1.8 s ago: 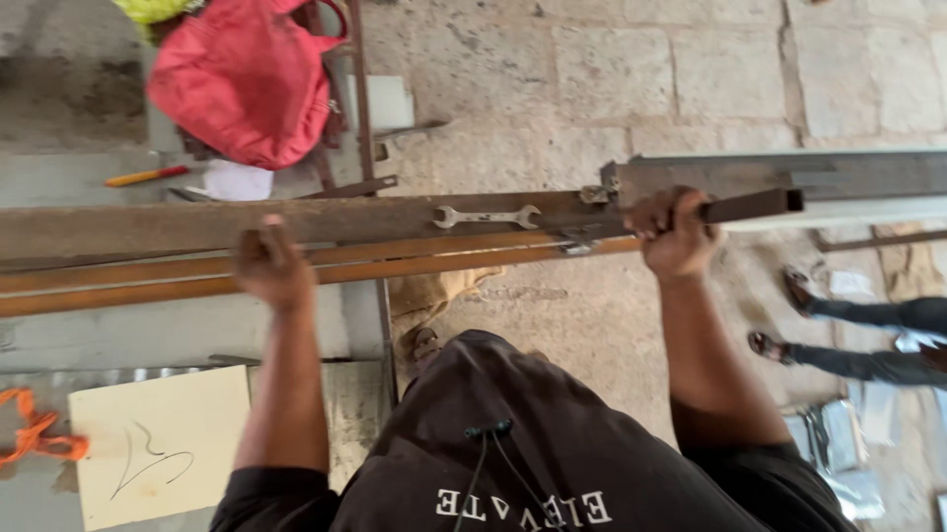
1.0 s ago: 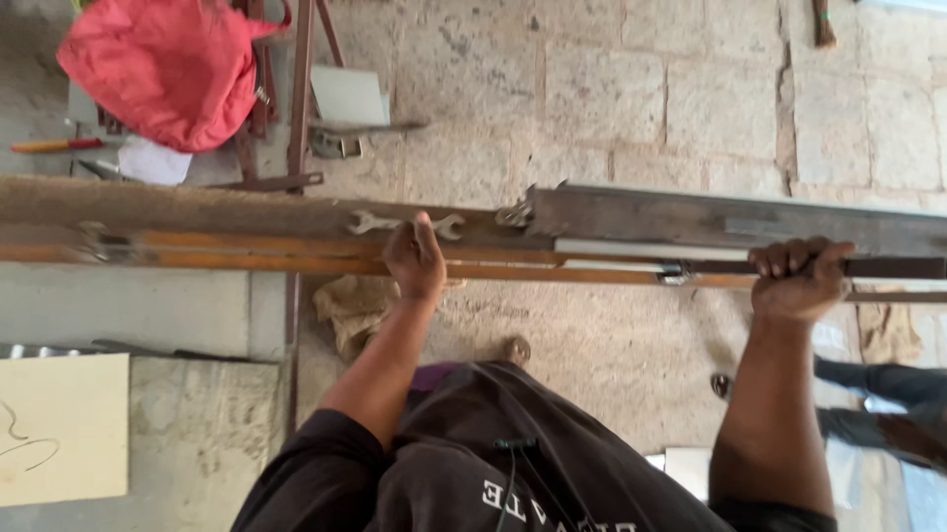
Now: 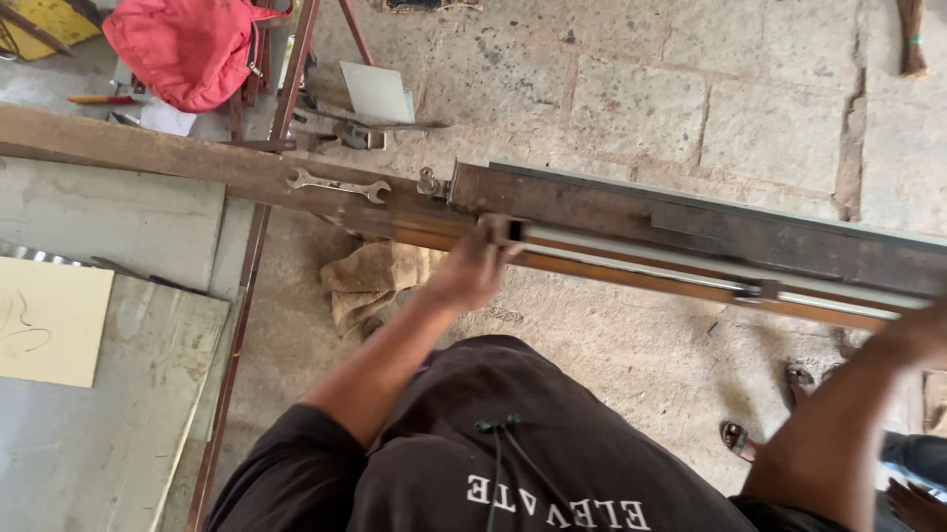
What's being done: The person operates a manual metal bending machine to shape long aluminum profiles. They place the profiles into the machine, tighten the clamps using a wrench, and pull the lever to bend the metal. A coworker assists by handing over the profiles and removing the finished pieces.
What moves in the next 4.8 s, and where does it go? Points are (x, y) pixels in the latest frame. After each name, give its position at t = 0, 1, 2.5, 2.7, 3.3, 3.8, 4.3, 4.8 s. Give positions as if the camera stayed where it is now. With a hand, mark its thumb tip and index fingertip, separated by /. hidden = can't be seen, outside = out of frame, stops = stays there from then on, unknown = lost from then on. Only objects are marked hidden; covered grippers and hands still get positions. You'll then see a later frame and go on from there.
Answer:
long rusty bending bar with square-tube lever handles: (740, 296) (575, 264) (598, 220) (608, 214) (609, 193) (620, 212) (620, 211) (625, 221)
metal clamp bolt: (431, 183) (431, 183) (371, 170) (382, 177) (368, 182) stops
left hand: (518, 235)/(507, 251) (415, 253)/(423, 243) (377, 189)/(397, 178) (376, 187)/(396, 175) (383, 170)/(383, 172) (389, 171)/(390, 159) (395, 178)/(386, 152) (399, 163)/(393, 142)
right hand: (928, 301)/outside (600, 206)/(589, 236) (594, 196)/(600, 217) (601, 185)/(607, 209) (588, 175)/(599, 194) (595, 182)/(605, 199) (598, 181)/(610, 203) (610, 184)/(618, 203)

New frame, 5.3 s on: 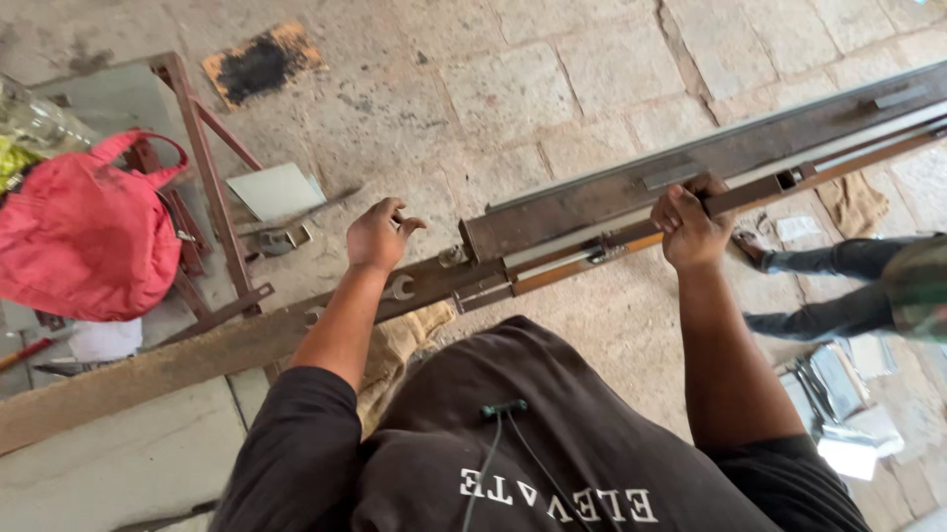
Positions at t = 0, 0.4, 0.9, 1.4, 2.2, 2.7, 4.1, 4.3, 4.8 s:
long rusty bending bar with square-tube lever handles: (695, 216) (692, 212) (706, 212) (703, 216) (713, 222) (706, 229) (704, 239) stops
metal clamp bolt: (451, 256) (454, 249) (450, 255) (449, 247) (457, 243) (461, 250) (481, 243) stops
left hand: (424, 218)/(402, 202) (445, 258)/(442, 234) (452, 265)/(439, 237) (459, 260)/(443, 234) (441, 249)/(431, 221) (474, 276)/(447, 246) (489, 308)/(448, 241) (496, 316)/(451, 249) (493, 299)/(447, 248)
right hand: (674, 185)/(688, 200) (669, 188)/(683, 206) (704, 179)/(717, 188) (693, 184)/(705, 202) (700, 186)/(707, 205) (607, 251)/(638, 212) (608, 247)/(634, 217) (613, 252)/(641, 220) (604, 245)/(620, 221)

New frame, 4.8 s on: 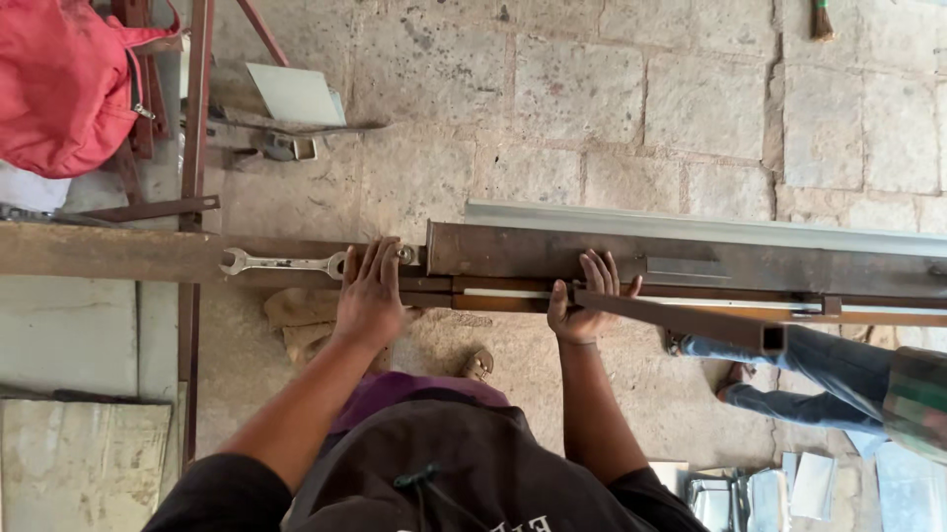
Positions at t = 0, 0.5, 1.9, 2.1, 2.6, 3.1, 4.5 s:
silver open-ended wrench: (287, 263) (287, 263) (287, 263) (287, 263) (297, 253) (380, 269) (400, 267)
long rusty bending bar with square-tube lever handles: (673, 309) (673, 323) (684, 281) stops
metal clamp bolt: (408, 254) (408, 254) (420, 222) (414, 219) (418, 220) (402, 224) (408, 222)
left hand: (430, 306)/(391, 238) (430, 303)/(397, 221) (416, 231)/(406, 217) (403, 232)/(396, 211) (310, 253)/(330, 227) (382, 277)/(389, 287) (400, 278)/(394, 255)
right hand: (562, 279)/(587, 256) (542, 294)/(587, 251) (627, 245)/(659, 225) (631, 241)/(663, 220) (635, 241)/(662, 224) (628, 241)/(654, 221) (634, 238)/(660, 216)

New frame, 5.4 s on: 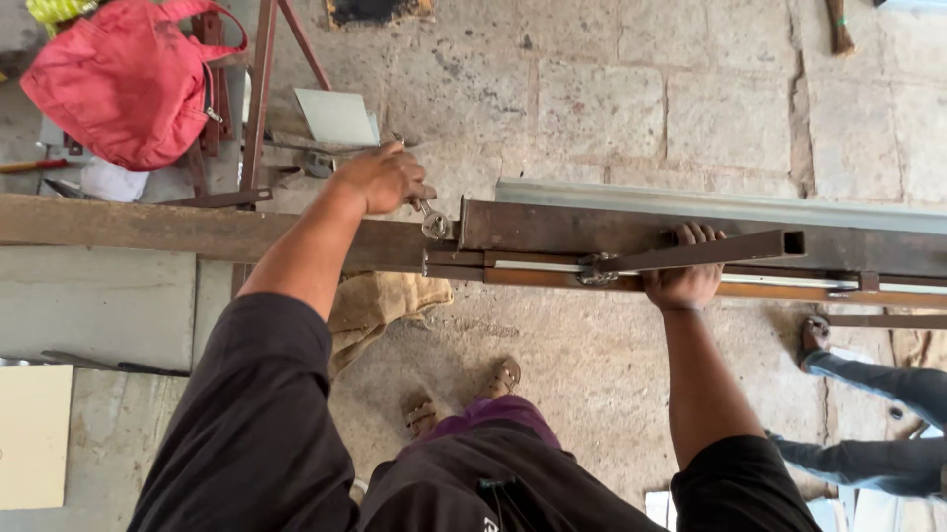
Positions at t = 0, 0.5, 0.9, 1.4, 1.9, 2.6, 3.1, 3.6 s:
silver open-ended wrench: (420, 204) (438, 244) (445, 229) (413, 185) (414, 230) (439, 247) (403, 225) (412, 179)
metal clamp bolt: (436, 226) (451, 217) (454, 210) (444, 211) (445, 214) (444, 223) (436, 221) (446, 214)
left hand: (393, 185)/(431, 194) (426, 275)/(425, 233) (445, 252)/(433, 239) (389, 173)/(435, 188) (405, 260)/(399, 257) (435, 255)/(436, 284) (396, 260)/(431, 213) (395, 178)/(402, 186)

